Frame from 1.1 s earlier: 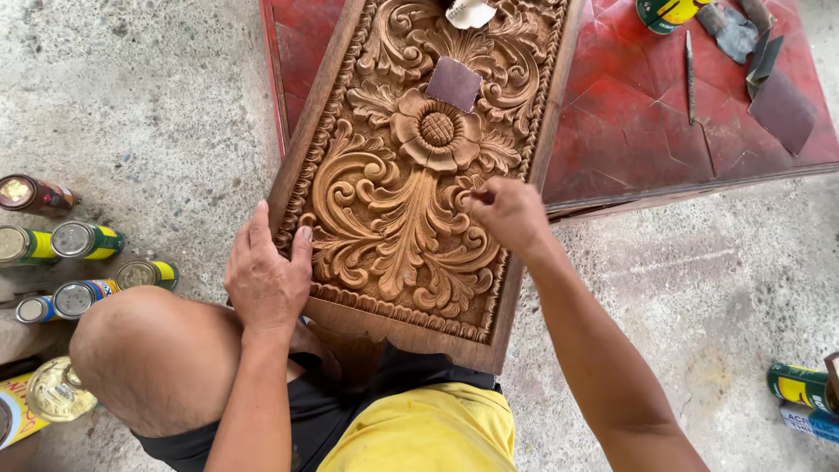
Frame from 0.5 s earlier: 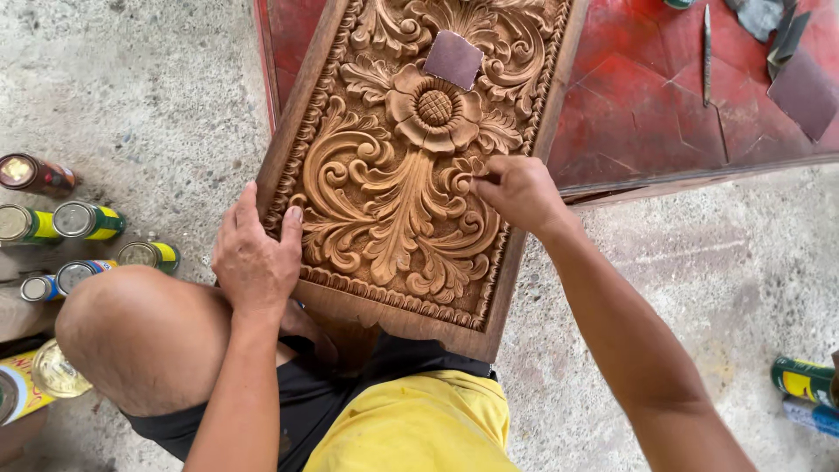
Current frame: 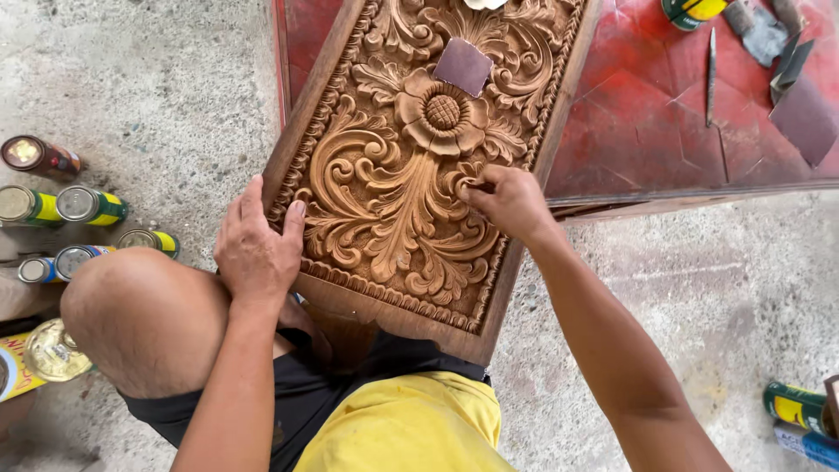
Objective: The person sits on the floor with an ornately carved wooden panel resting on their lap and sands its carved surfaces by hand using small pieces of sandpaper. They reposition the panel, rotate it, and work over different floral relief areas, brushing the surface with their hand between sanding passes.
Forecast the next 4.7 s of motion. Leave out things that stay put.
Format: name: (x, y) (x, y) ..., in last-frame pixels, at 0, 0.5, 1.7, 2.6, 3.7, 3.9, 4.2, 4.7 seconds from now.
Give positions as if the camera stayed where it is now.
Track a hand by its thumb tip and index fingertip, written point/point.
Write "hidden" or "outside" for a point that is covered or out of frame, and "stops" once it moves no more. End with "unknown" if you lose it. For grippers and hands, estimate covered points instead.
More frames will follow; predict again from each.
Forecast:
small folded piece of sandpaper: (477, 186) (481, 179) (475, 183) (460, 182) (454, 174) stops
left hand: (299, 206)/(255, 176) (300, 203)/(256, 175) (297, 206)/(257, 175) (290, 198)/(249, 169) (291, 191)/(246, 162) stops
right hand: (462, 192)/(475, 198) (468, 181)/(486, 192) (465, 188)/(480, 191) (449, 186)/(463, 179) (446, 179)/(464, 178) stops

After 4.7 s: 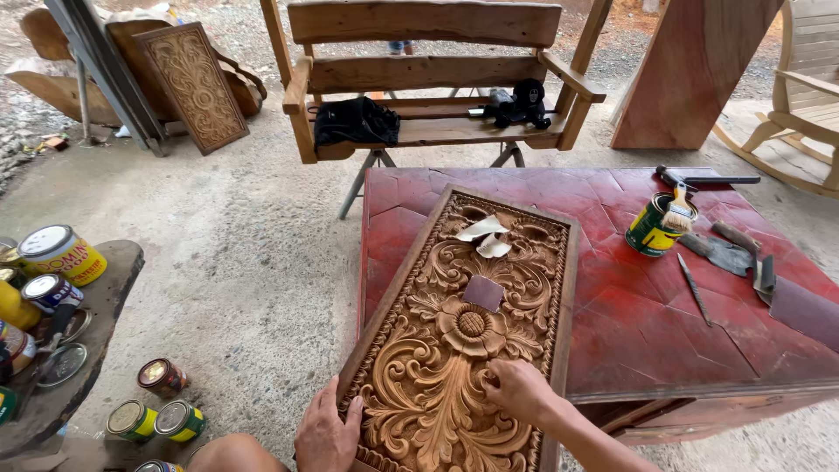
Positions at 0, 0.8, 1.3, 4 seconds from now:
right hand: (485, 384)/(499, 384) (484, 385)/(493, 377) (484, 385)/(497, 381) (489, 397)/(505, 402)

